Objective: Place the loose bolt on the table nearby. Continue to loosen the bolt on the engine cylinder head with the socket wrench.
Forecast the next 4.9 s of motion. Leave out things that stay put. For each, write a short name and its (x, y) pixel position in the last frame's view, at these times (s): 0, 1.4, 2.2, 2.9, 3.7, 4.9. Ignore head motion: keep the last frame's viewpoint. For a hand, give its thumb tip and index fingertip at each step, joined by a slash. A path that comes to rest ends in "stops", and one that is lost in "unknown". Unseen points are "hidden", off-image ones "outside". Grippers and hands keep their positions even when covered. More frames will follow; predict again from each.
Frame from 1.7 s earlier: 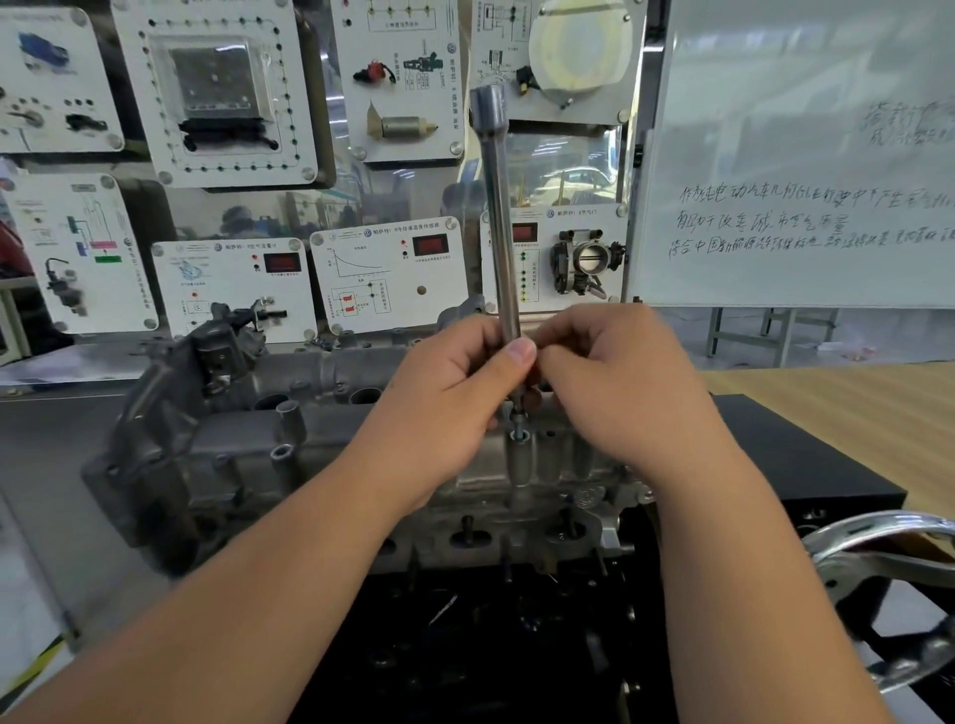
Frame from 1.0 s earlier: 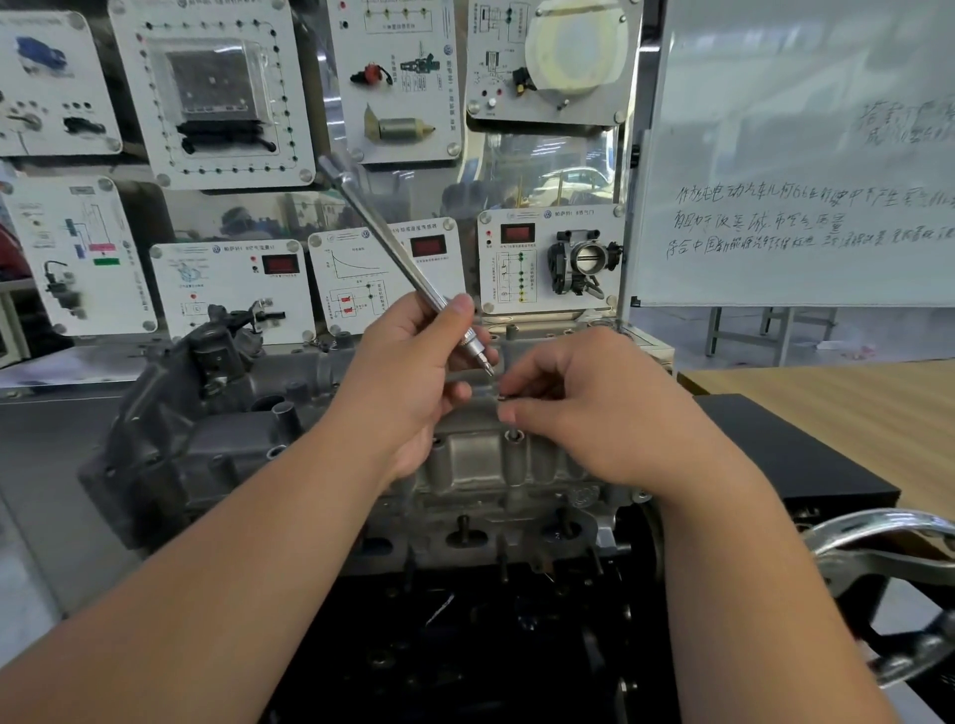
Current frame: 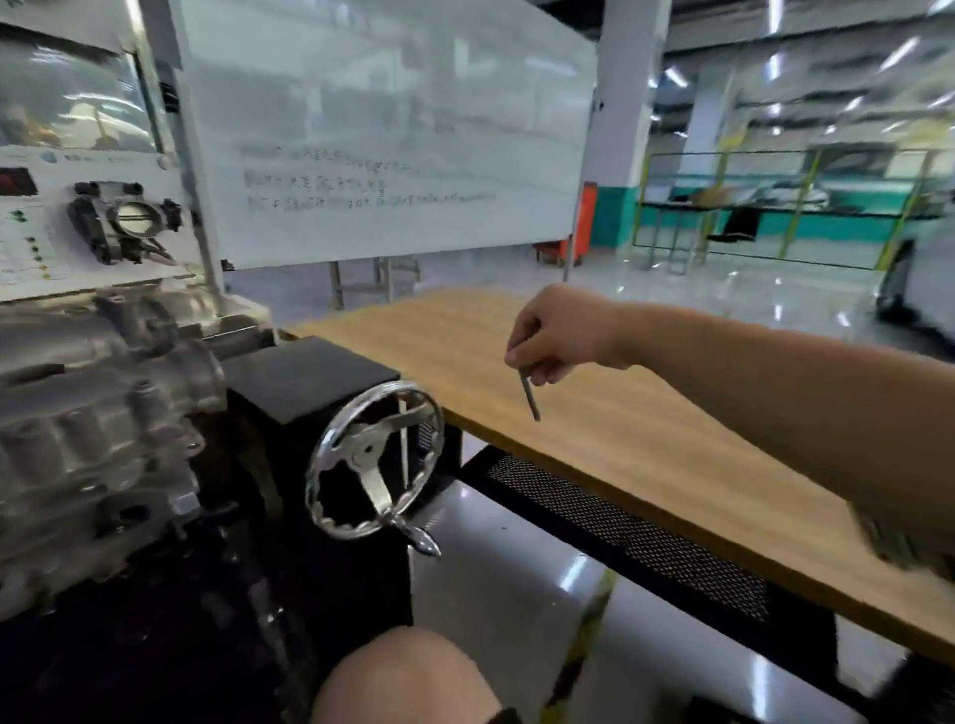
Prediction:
long chrome socket wrench: hidden outside (40, 207) (68, 226) (70, 230) (81, 226)
long steel bolt: (145, 388) (145, 388) (150, 377) (161, 395) stops
left hand: (11, 307)/(28, 326) outside (114, 299)/(101, 325) (135, 314)/(104, 359) (142, 316)/(94, 346) (146, 322)/(138, 335)
right hand: (512, 364)/(518, 366) (440, 407)/(462, 407) outside (17, 205)/outside (13, 73)/outside (51, 194)/(48, 141)

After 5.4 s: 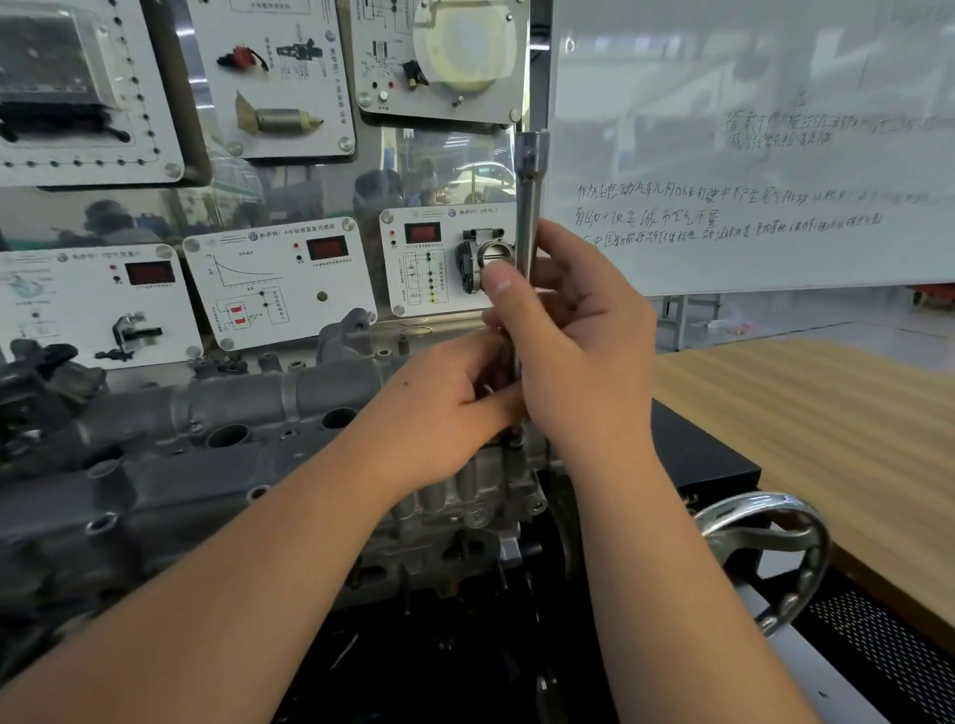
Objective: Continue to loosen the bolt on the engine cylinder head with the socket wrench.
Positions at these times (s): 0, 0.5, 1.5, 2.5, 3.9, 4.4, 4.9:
long chrome socket wrench: (524, 281) (529, 278) (501, 276) (511, 274) (511, 271) (522, 269) (530, 269)
left hand: (543, 383)/(537, 369) (546, 393)/(542, 369) (530, 380)/(527, 365) (527, 371)/(532, 373) (522, 381)/(550, 369) (516, 384)/(535, 374) (527, 369)/(535, 376)
right hand: (501, 264)/(513, 222) (508, 263)/(529, 216) (488, 271)/(505, 232) (503, 270)/(510, 242) (509, 269)/(516, 234) (529, 265)/(522, 237) (535, 264)/(534, 219)

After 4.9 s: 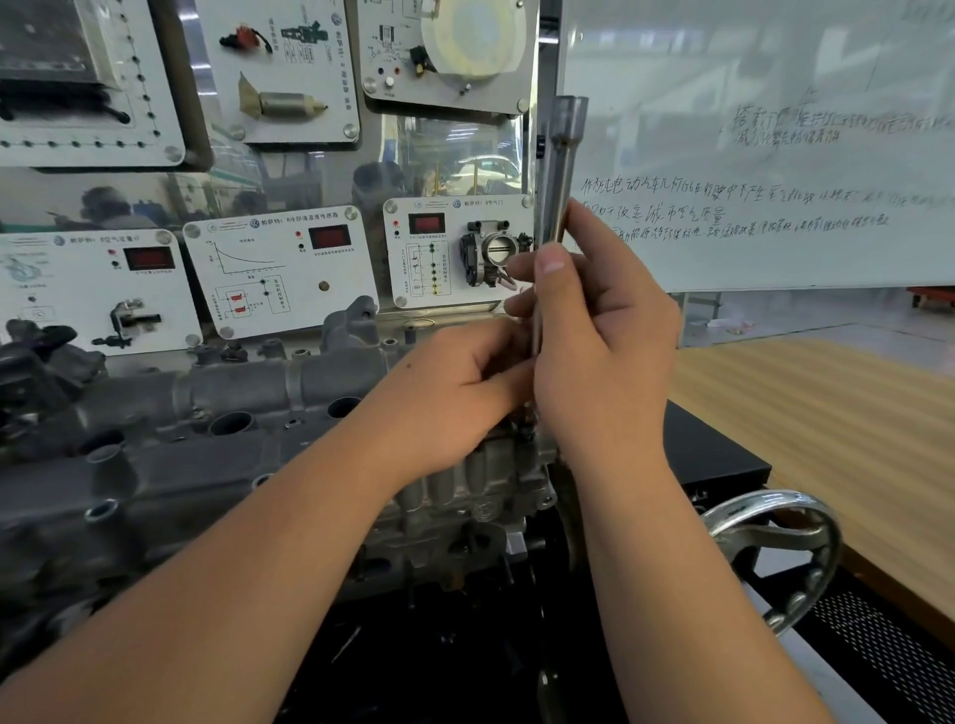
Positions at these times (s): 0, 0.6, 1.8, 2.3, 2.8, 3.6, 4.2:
long chrome socket wrench: (548, 257) (546, 257) (546, 255) (549, 254) (544, 252) (527, 253) (547, 251)
right hand: (555, 250)/(554, 204) (526, 250)/(547, 206) (550, 242)/(559, 194) (526, 243)/(545, 202) (532, 245)/(529, 221) (522, 250)/(531, 204) (551, 242)/(548, 186)

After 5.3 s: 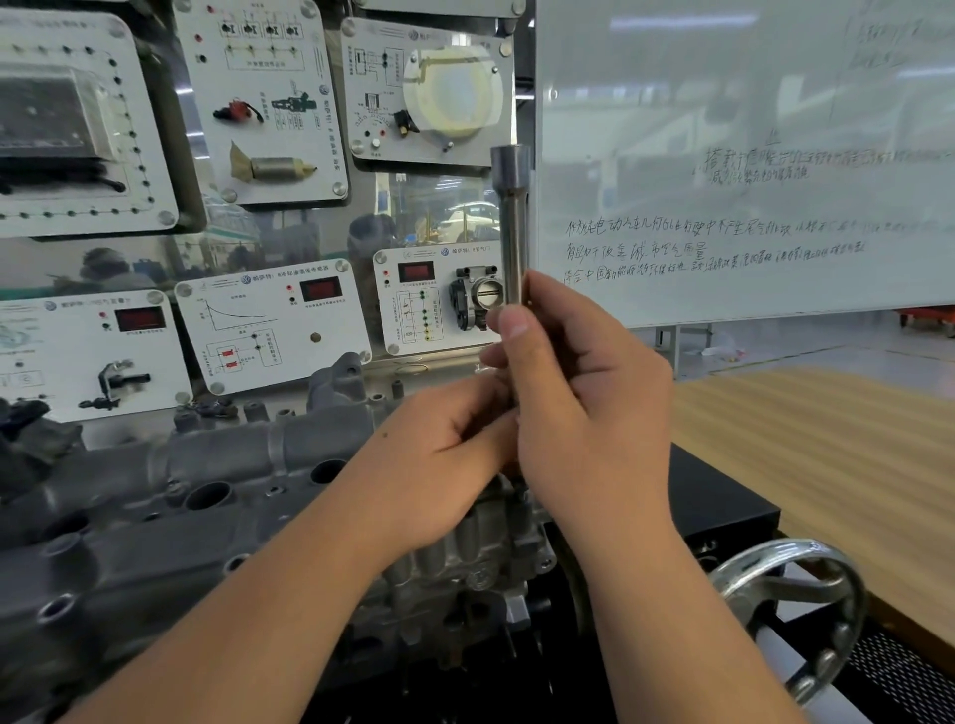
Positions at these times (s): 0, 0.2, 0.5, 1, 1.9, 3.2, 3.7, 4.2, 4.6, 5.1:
long chrome socket wrench: (513, 306) (525, 310) (534, 305) (535, 304) (538, 303) (521, 305) (531, 305) (526, 305) stops
left hand: (534, 411)/(538, 421) (541, 410)/(536, 414) (541, 405)/(543, 419) (544, 416)/(548, 409) (536, 402)/(545, 395) (537, 409)/(545, 424) (536, 401)/(547, 402) (527, 402)/(553, 402) (529, 402)/(547, 405) (536, 403)/(548, 416)
right hand: (518, 311)/(517, 259) (512, 309)/(524, 248) (536, 301)/(526, 249) (534, 301)/(543, 244) (519, 300)/(549, 238) (521, 299)/(519, 250) (529, 305)/(511, 276) (525, 304)/(497, 285) (515, 309)/(490, 306) (519, 304)/(494, 297)

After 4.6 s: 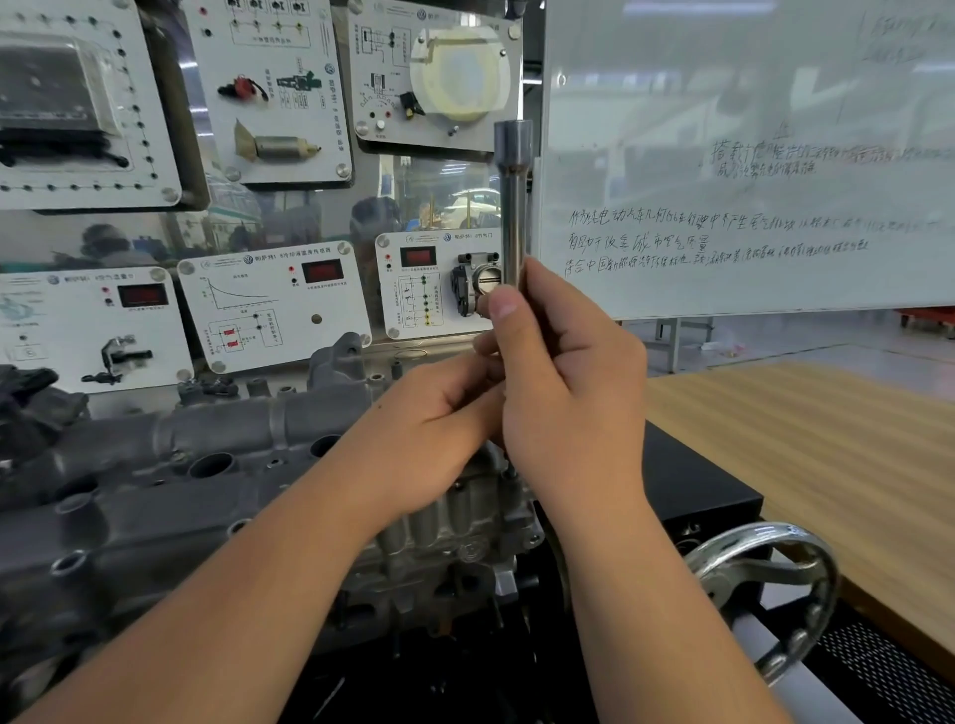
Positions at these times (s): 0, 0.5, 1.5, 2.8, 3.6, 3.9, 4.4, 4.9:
right hand: (511, 293)/(487, 289) (515, 288)/(491, 280) (521, 283)/(526, 233) (517, 288)/(500, 273) (506, 282)/(509, 257) (520, 278)/(496, 291) (530, 280)/(495, 302) (525, 281)/(503, 317)

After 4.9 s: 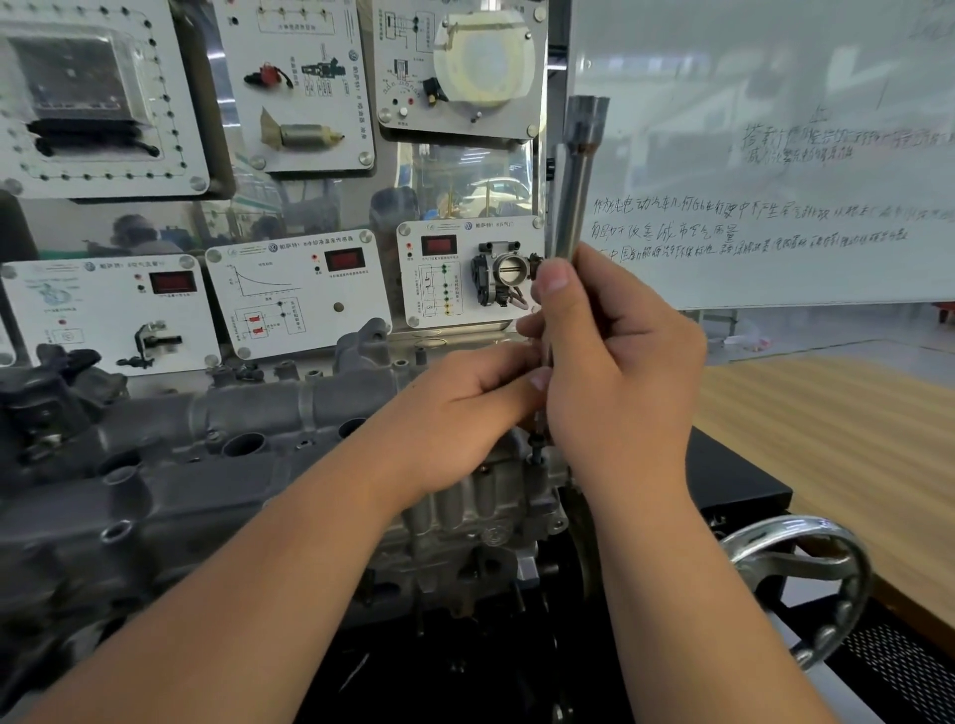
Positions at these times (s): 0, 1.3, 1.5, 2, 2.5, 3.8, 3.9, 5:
left hand: (556, 368)/(580, 372) (559, 388)/(567, 364) (551, 370)/(563, 377) (555, 366)/(566, 377) (550, 357)/(567, 373) (554, 371)/(549, 369) (557, 358)/(560, 371) (547, 363)/(566, 383)
right hand: (559, 264)/(535, 300) (545, 259)/(569, 197) (549, 267)/(533, 251) (556, 262)/(526, 290) (562, 268)/(552, 237) (524, 269)/(529, 249) (541, 268)/(527, 285) (564, 269)/(571, 217)

